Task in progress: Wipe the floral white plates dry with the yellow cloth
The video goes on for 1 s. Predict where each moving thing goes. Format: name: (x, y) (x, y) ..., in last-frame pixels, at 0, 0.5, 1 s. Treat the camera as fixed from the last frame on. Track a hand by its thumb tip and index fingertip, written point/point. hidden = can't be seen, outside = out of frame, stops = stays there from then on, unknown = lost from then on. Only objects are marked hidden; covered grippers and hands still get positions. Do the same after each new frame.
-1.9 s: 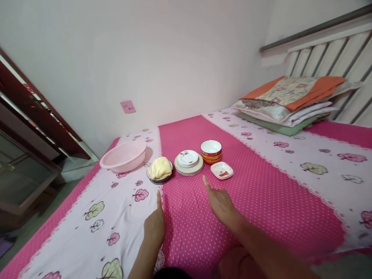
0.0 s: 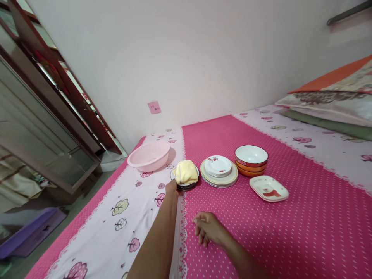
right hand: (191, 218)/(195, 222) (192, 217)/(196, 220) (220, 181)/(220, 182)

